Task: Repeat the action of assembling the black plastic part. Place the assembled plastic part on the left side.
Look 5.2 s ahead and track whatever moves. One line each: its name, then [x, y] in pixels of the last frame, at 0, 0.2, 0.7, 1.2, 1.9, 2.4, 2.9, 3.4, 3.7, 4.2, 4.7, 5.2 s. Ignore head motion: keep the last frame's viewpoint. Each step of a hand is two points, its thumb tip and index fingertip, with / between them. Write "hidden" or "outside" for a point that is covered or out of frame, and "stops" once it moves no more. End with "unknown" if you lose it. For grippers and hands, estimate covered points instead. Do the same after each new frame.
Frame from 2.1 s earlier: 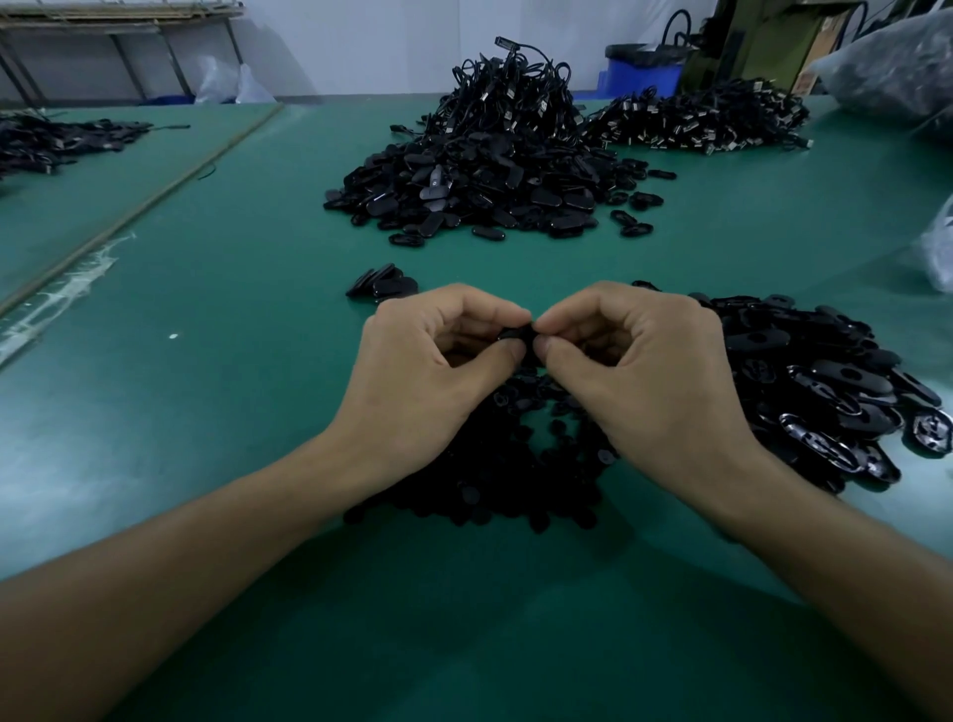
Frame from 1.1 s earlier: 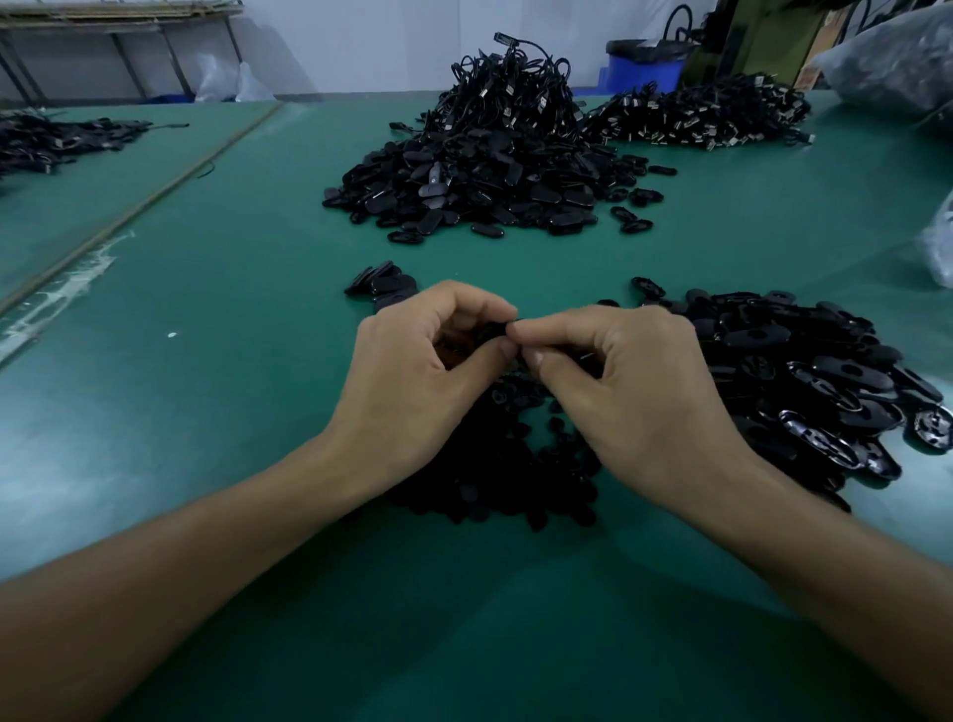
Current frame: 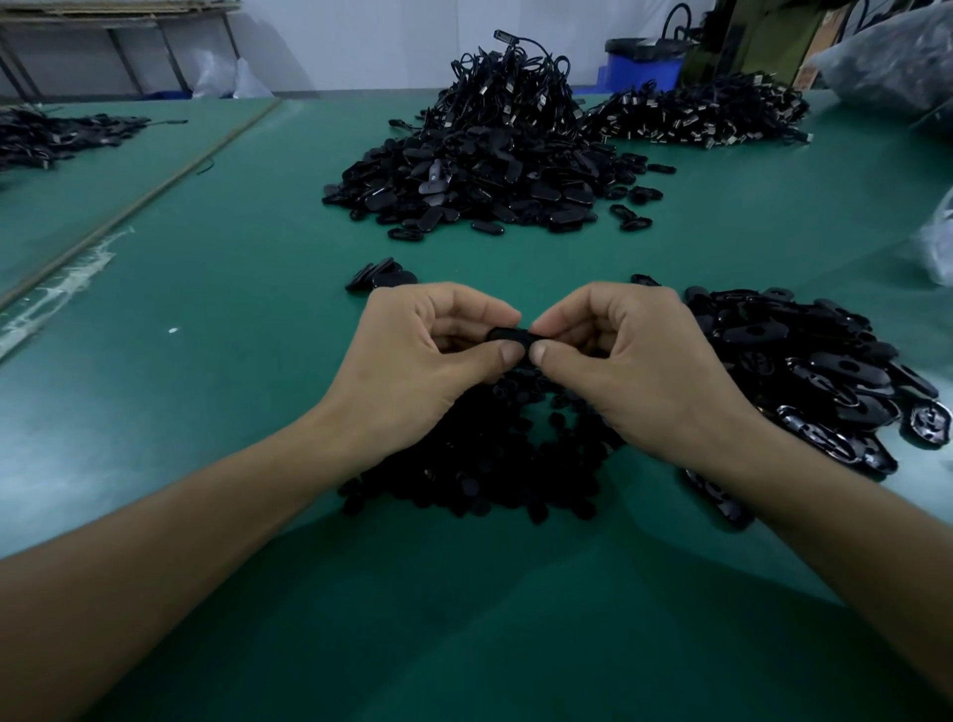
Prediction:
black oval plastic shell: [514, 336] [514, 339] [505, 340] [386, 278] stops
black oval plastic shell: hidden hidden hidden hidden hidden hidden [586, 331] [492, 337] [490, 341] [522, 320] [524, 321] [495, 306]
left hand: [519, 357]/[518, 326] [519, 359]/[517, 329] [516, 351]/[515, 330] [378, 283]/[383, 262] [409, 300]/[397, 280] [412, 300]/[403, 287] [448, 298]/[452, 289] [531, 348]/[536, 327] [526, 348]/[520, 358] [517, 330]/[518, 313] [507, 321]/[518, 292] [479, 302]/[481, 287]
right hand: [527, 345]/[534, 340] [527, 346]/[533, 344] [527, 342]/[523, 338] [627, 344]/[611, 338] [636, 342]/[648, 333] [655, 349]/[615, 339] [602, 343]/[555, 323] [538, 314]/[542, 300] [526, 321]/[535, 306] [538, 310]/[541, 312] [535, 320]/[530, 316] [525, 382]/[519, 376]

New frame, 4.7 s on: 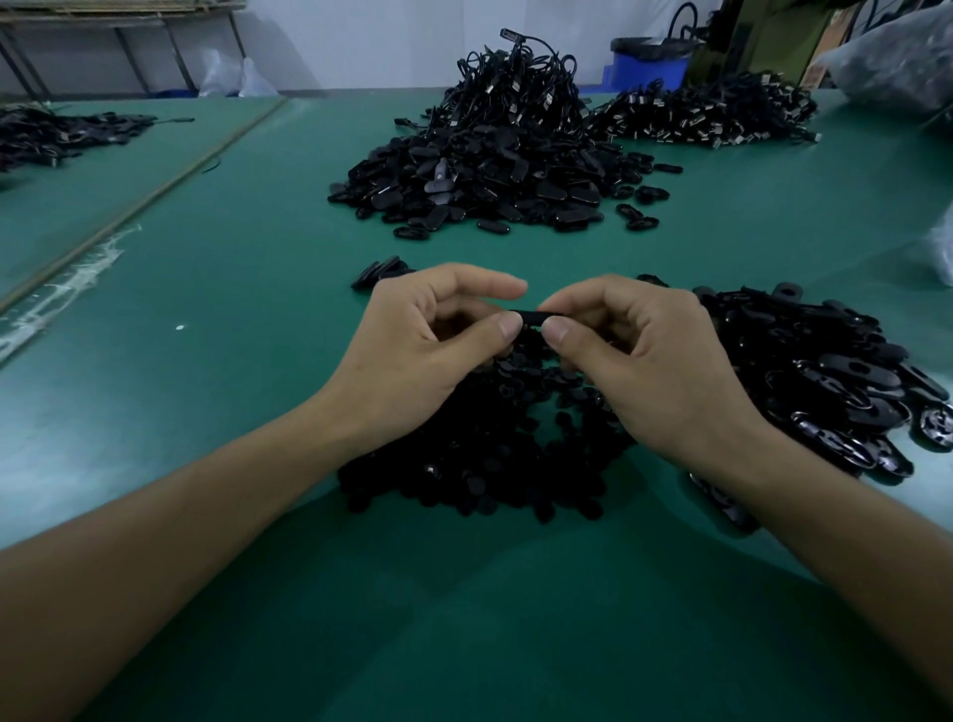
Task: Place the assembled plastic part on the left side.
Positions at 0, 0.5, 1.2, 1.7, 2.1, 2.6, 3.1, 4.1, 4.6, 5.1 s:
black oval plastic shell: [532, 320] [502, 305] [495, 310] [494, 315] [495, 316] [493, 315] [492, 314] [520, 331] [521, 334] [515, 338]
left hand: [514, 320]/[526, 291] [486, 301]/[488, 286] [482, 307]/[484, 292] [483, 309]/[483, 294] [479, 312]/[484, 297] [483, 309]/[484, 296] [480, 308]/[481, 295] [520, 338]/[521, 320] [524, 340]/[525, 320] [519, 354]/[524, 328]
right hand: [543, 319]/[537, 315] [531, 382]/[525, 375] [530, 379]/[526, 383] [532, 364]/[527, 369] [524, 384]/[502, 375] [534, 353]/[533, 368] [534, 361]/[514, 360] [539, 331]/[517, 320] [540, 334]/[533, 335] [532, 342]/[550, 350]

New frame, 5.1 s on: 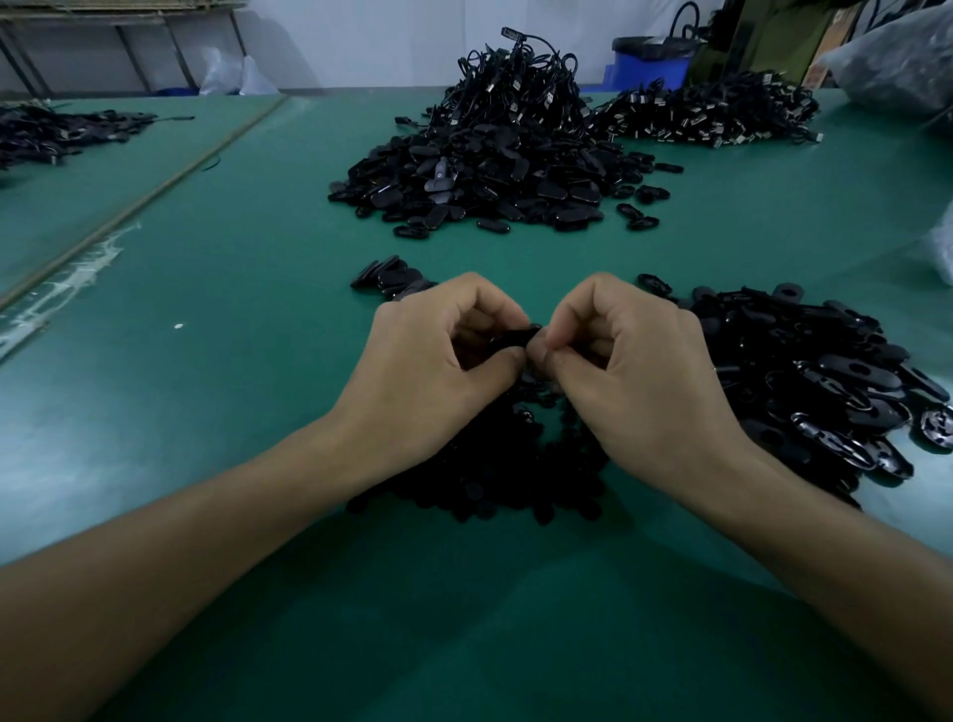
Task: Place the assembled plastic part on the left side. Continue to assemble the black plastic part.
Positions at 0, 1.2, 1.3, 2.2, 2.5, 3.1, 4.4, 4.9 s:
black oval plastic shell: [514, 338] [518, 341] [517, 342] [414, 274] [406, 283] [414, 289] hidden hidden
black oval plastic shell: hidden hidden hidden hidden hidden [635, 339] [520, 320] [508, 312]
left hand: [518, 354]/[524, 327] [524, 361]/[520, 334] [524, 363]/[522, 335] [410, 284]/[414, 250] [413, 303]/[405, 277] [417, 299]/[417, 282] [505, 322]/[508, 306] [491, 315]/[493, 302]
right hand: [532, 342]/[550, 350] [530, 349]/[540, 347] [532, 351]/[541, 351] [631, 353]/[625, 327] [645, 353]/[633, 329] [618, 333]/[639, 314] [536, 351]/[539, 337] [540, 369]/[532, 367]

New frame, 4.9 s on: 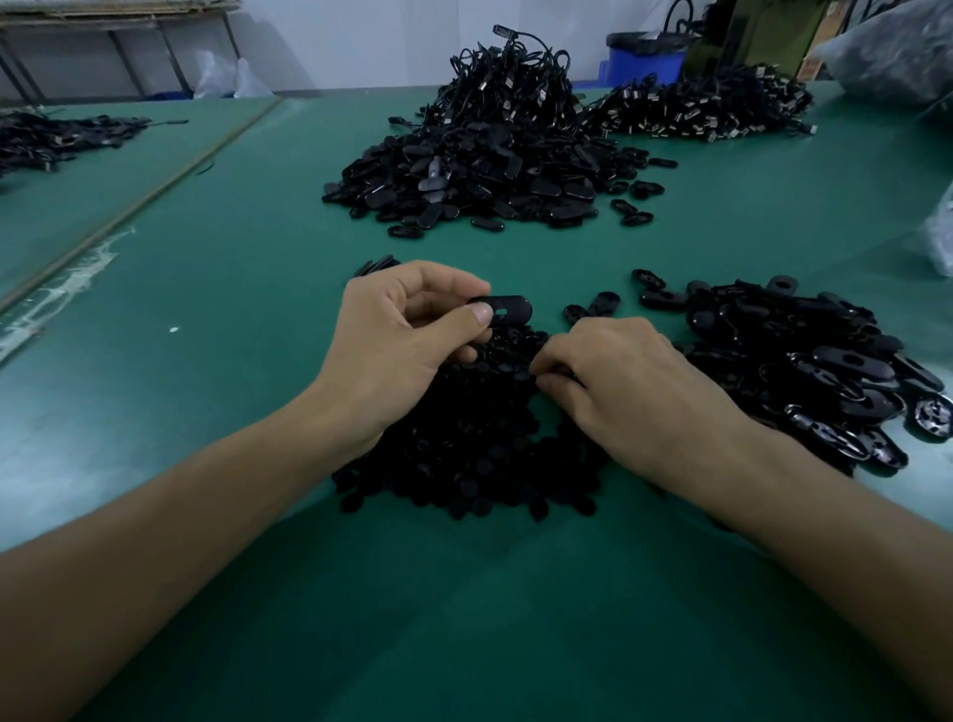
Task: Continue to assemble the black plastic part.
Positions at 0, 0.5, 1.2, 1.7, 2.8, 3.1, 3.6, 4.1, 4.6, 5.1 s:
black oval plastic shell: [500, 310] [507, 316] [502, 317] [501, 317] [499, 318] [514, 326] [516, 331] [512, 331] [505, 337] [494, 336]
left hand: [484, 313]/[485, 299] [492, 318]/[494, 302] [488, 315]/[489, 301] [489, 317]/[491, 303] [489, 317]/[488, 303] [514, 330]/[515, 315] [521, 340]/[523, 319] [514, 340]/[528, 313] [510, 347]/[530, 313] [497, 331]/[512, 307]
right hand: [534, 366]/[527, 364] [554, 368]/[539, 360] [570, 361]/[544, 355] [553, 356]/[531, 351] [538, 334]/[534, 334] [525, 323]/[528, 317] [530, 331]/[523, 327] [526, 335]/[530, 332] [527, 337]/[543, 335] [519, 336]/[532, 326]

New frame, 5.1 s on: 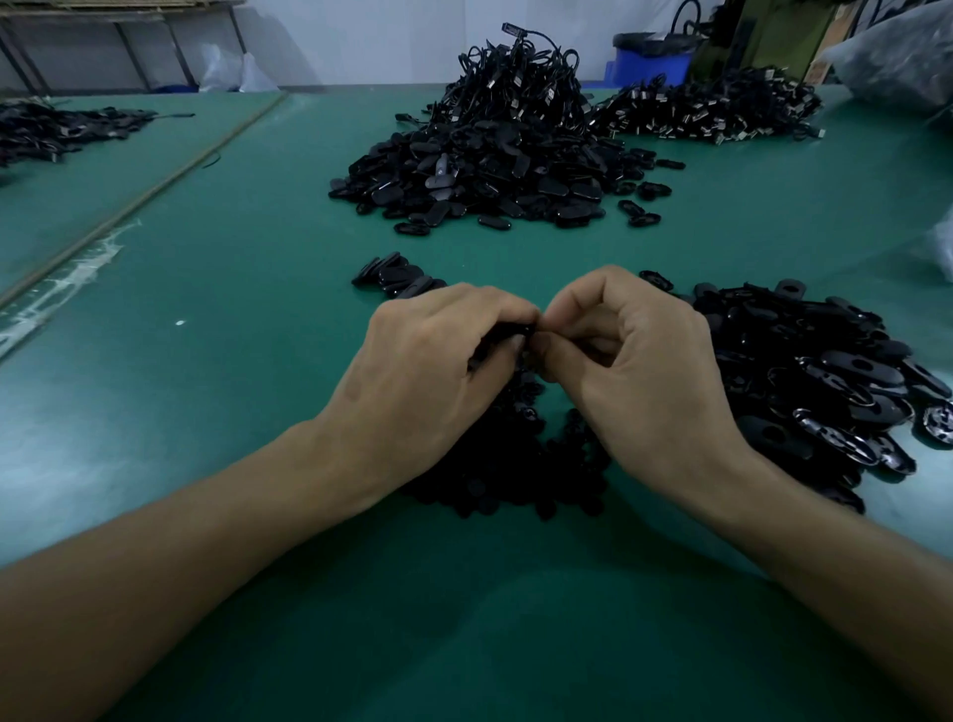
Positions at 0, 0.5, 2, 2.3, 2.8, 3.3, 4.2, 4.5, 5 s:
black oval plastic shell: [503, 335] [516, 327] [525, 322] [520, 329] [499, 332] [511, 328] [520, 330] [534, 343] [509, 319]
left hand: [506, 330]/[521, 306] [517, 332]/[536, 301] [529, 336]/[535, 306] [522, 345]/[538, 320] [504, 341]/[514, 315] [510, 338]/[520, 311] [519, 347]/[522, 321] [527, 357]/[535, 329] [516, 331]/[512, 314]
right hand: [528, 335]/[542, 325] [537, 330]/[556, 331] [548, 325]/[598, 324] [538, 325]/[579, 327] [532, 342]/[549, 353] [529, 336]/[539, 319] [535, 336]/[537, 333] [518, 376]/[543, 360] [538, 328]/[533, 313]

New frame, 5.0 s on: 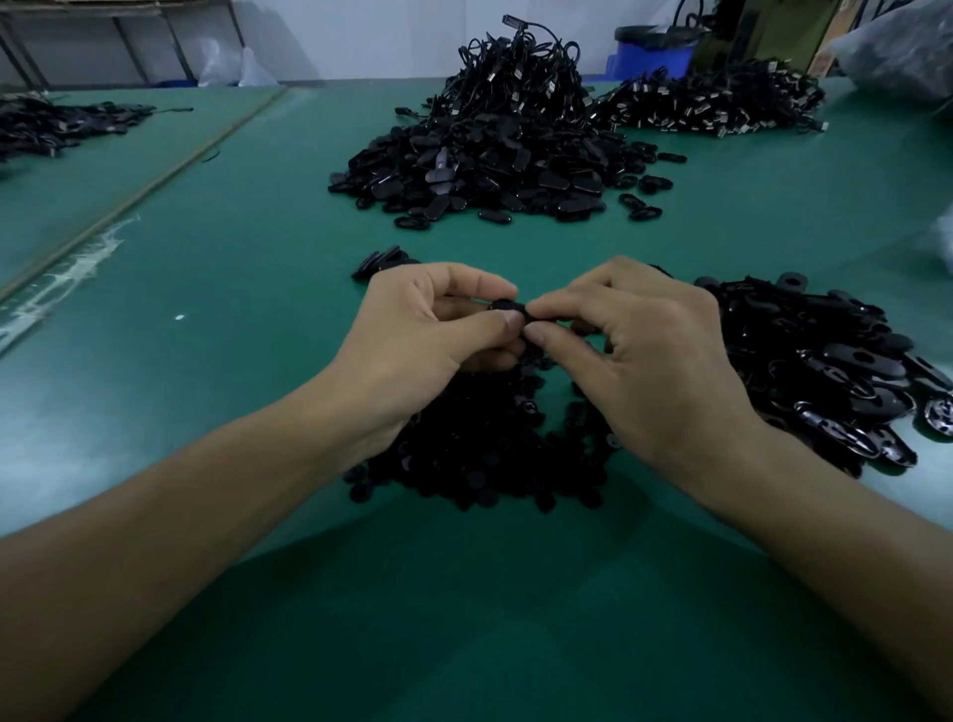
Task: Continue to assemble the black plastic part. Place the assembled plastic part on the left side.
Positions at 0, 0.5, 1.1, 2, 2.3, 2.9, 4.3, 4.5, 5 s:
black oval plastic shell: [509, 311] [524, 309] [507, 316] [523, 322] [523, 320] [514, 315] [535, 308] [533, 303] [528, 293]
left hand: [516, 324]/[512, 306] [529, 326]/[524, 304] [512, 325]/[524, 299] [525, 340]/[527, 311] [527, 341]/[531, 313] [504, 325]/[509, 305] [523, 318]/[532, 288] [519, 311]/[523, 295] [524, 311]/[518, 276]
right hand: [538, 320]/[533, 306] [544, 316]/[533, 304] [530, 332]/[514, 307] [533, 331]/[534, 325] [532, 328]/[537, 331] [545, 322]/[519, 301] [555, 312]/[522, 293] [545, 321]/[546, 307] [543, 319]/[550, 309]

